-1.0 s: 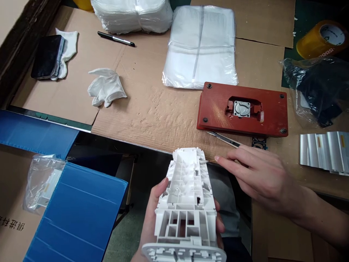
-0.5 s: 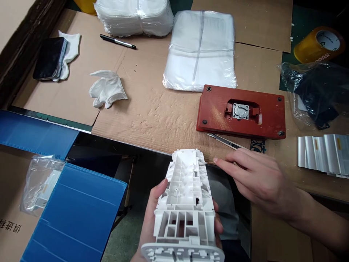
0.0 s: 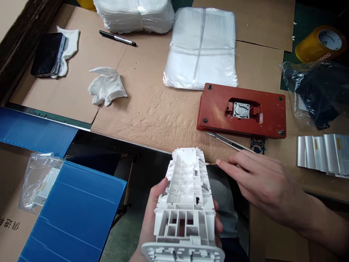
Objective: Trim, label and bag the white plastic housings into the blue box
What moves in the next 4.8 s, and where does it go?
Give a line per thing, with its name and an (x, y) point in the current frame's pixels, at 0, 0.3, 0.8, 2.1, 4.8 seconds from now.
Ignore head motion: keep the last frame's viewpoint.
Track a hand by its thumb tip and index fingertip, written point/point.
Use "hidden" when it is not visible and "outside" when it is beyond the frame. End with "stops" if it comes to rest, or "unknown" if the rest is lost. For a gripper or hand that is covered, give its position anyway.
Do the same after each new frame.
white plastic housing: (185, 204) (185, 204) (184, 204) (179, 224) (170, 242)
cotton swab: (212, 164) (211, 164) (211, 163) (241, 168) hidden
cream-handled trimming knife: (229, 143) (229, 143) (229, 143) (229, 143) (236, 147)
left hand: (169, 176)/(215, 202) (169, 176)/(214, 200) (168, 176)/(215, 203) (165, 206)/outside outside/(178, 209)
right hand: (233, 169)/(217, 165) (231, 171)/(218, 167) (231, 172)/(218, 167) (242, 171)/(233, 166) (248, 154)/(242, 146)

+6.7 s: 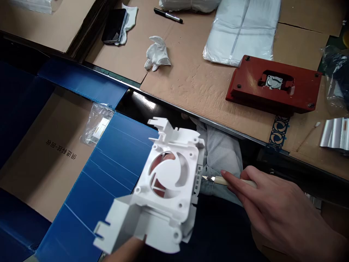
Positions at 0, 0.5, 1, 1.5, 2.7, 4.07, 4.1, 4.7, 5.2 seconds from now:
white plastic housing: hidden hidden (172, 156) (166, 153) (199, 173) (189, 163) (185, 156) (157, 143) (157, 144)
cream-handled trimming knife: (226, 181) (226, 182) (225, 180) (230, 164) (213, 173) (228, 157) (229, 158) (221, 162) (221, 160)
right hand: (240, 190)/(224, 178) (239, 192)/(223, 177) (237, 189)/(223, 177) (235, 173)/(226, 168) (210, 243)/(186, 214) (224, 151)/(222, 140) (225, 152)/(224, 141) (208, 166)/(211, 146) (207, 165)/(211, 145)

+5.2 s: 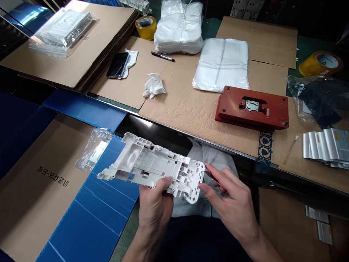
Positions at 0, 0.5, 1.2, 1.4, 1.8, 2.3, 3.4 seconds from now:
white plastic housing: (155, 167) (155, 168) (160, 165) (163, 169) (188, 199) (195, 240) (205, 225)
cream-handled trimming knife: (214, 179) (212, 186) (231, 189) (234, 188) (246, 175) (239, 163) (216, 179)
left hand: (171, 177)/(150, 154) (172, 175)/(150, 154) (172, 170)/(154, 152) (173, 173)/(159, 154) (160, 175)/(190, 166) (164, 193)/(206, 201) (185, 197)/(210, 197)
right hand: (201, 186)/(205, 165) (196, 201)/(202, 173) (218, 187)/(212, 176) (221, 184)/(215, 173) (235, 173)/(228, 158) (219, 198)/(203, 176) (206, 182)/(204, 185)

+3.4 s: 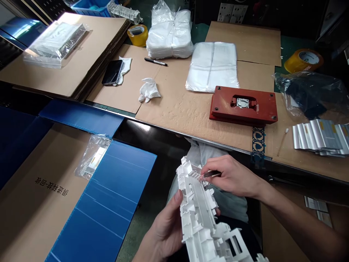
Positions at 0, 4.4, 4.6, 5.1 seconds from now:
white plastic housing: (203, 217) hidden (206, 187) (198, 184)
cream-handled trimming knife: (213, 174) (324, 145) (244, 181) (224, 191)
silver plate with yellow strips: hidden (300, 134) (220, 169) (206, 178)
right hand: (203, 178)/(202, 181) (294, 140)/(302, 131) (232, 174)/(233, 159) (207, 188)/(205, 173)

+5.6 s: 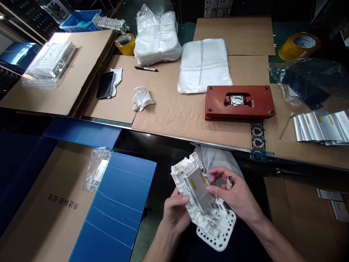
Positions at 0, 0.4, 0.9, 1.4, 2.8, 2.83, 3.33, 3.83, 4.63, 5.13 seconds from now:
white plastic housing: (201, 200) (206, 211) (204, 217) (204, 220) (208, 222) (208, 221) (201, 205) (202, 220) (196, 193) (188, 188)
cream-handled trimming knife: (230, 183) (225, 187) (223, 214) (224, 224) (226, 205) (226, 205) (226, 211) (228, 213) (273, 155) (284, 190)
silver plate with yellow strips: (200, 188) (203, 198) (203, 214) (204, 217) (205, 206) (205, 205) (203, 208) (200, 210) hidden hidden
black square fan-pattern sticker: (259, 155) (259, 155) (259, 155) (259, 155) (259, 155) (259, 155) (259, 155) (259, 155) (259, 152) (249, 176)
left hand: (188, 197)/(195, 171) (191, 196)/(201, 176) (217, 222)/(187, 190) (217, 226)/(198, 196) (213, 212)/(207, 195) (212, 211)/(207, 194) (206, 215)/(199, 201) (204, 206)/(199, 189) (206, 197)/(194, 179) (198, 193)/(189, 181)
right hand: (207, 188)/(206, 175) (210, 202)/(201, 185) (212, 219)/(203, 199) (213, 221)/(205, 199) (210, 208)/(202, 198) (210, 208)/(202, 197) (208, 209)/(201, 193) (209, 214)/(200, 198) (265, 154)/(264, 152) (240, 186)/(244, 178)

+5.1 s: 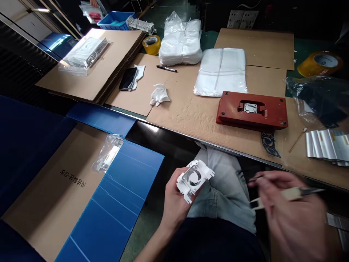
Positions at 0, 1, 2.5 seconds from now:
cream-handled trimming knife: (289, 195) (231, 196) (223, 213)
black square fan-pattern sticker: (255, 178) (200, 186) (192, 179)
left hand: (203, 186)/(196, 174) (200, 189)/(199, 182) (199, 188)/(194, 177)
right hand: (245, 185)/(249, 179) (210, 186)/(215, 172) (205, 203)/(198, 187)

